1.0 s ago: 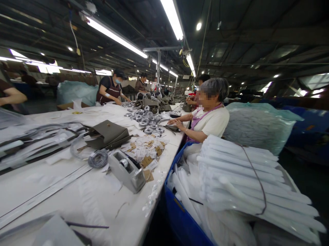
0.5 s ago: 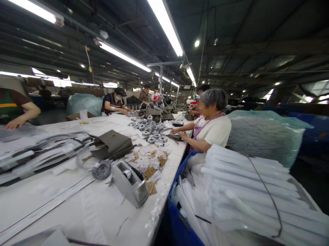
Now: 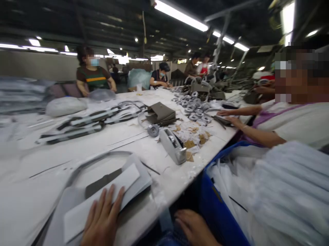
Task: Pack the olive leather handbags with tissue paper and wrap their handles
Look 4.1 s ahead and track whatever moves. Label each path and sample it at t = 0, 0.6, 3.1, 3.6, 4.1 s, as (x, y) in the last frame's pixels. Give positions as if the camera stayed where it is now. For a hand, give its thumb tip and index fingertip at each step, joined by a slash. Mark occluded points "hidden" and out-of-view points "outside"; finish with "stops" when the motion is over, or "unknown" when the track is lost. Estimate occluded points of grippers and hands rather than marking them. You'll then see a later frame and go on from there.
olive handbag wrapped in tissue: (100, 195) (86, 201) hidden hidden (95, 207)
left hand: (113, 215)/(122, 194) (101, 207)/(103, 185) unknown
right hand: (176, 222)/(172, 220) (139, 209)/(140, 181) unknown

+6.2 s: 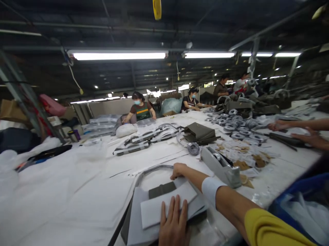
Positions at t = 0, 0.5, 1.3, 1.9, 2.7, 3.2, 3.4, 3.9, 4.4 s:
olive handbag wrapped in tissue: (163, 204) (167, 203) (165, 202) (166, 202) (169, 203) (170, 201) (171, 202) stops
left hand: (193, 221)/(187, 202) (189, 215)/(187, 202) (191, 226)/(187, 201) (185, 215)/(186, 202) (191, 224)/(190, 201) (193, 226)/(191, 201) (199, 221)/(192, 201) (200, 220)/(193, 200) (194, 216)/(194, 200)
right hand: (174, 182)/(176, 176) (172, 176)/(172, 173) (172, 162)/(172, 164) (196, 195)/(182, 195) (207, 224)/(196, 217) (203, 211)/(193, 204) (204, 211)/(194, 206) (204, 215)/(195, 204) (218, 232)/(204, 211)

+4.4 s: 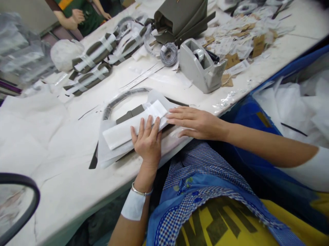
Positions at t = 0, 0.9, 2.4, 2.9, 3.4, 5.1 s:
olive handbag wrapped in tissue: (134, 127) (133, 128) (127, 130) (131, 127) (134, 123) (132, 127)
small white tissue piece: hidden (173, 146) (155, 112) (157, 112) (159, 111) (156, 111)
left hand: (161, 129)/(159, 118) (159, 129)/(159, 118) (155, 132)/(156, 117) unknown
right hand: (179, 135)/(166, 125) (181, 155)/(173, 156) (171, 86)/(169, 85) outside (267, 37)/(259, 48) unknown

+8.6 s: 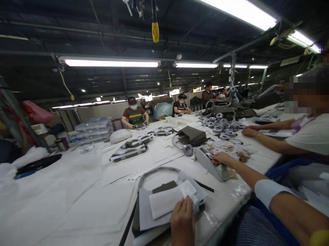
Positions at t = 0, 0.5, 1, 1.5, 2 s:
strip of clear tape: hidden (211, 157) (213, 157) (217, 157) (226, 164)

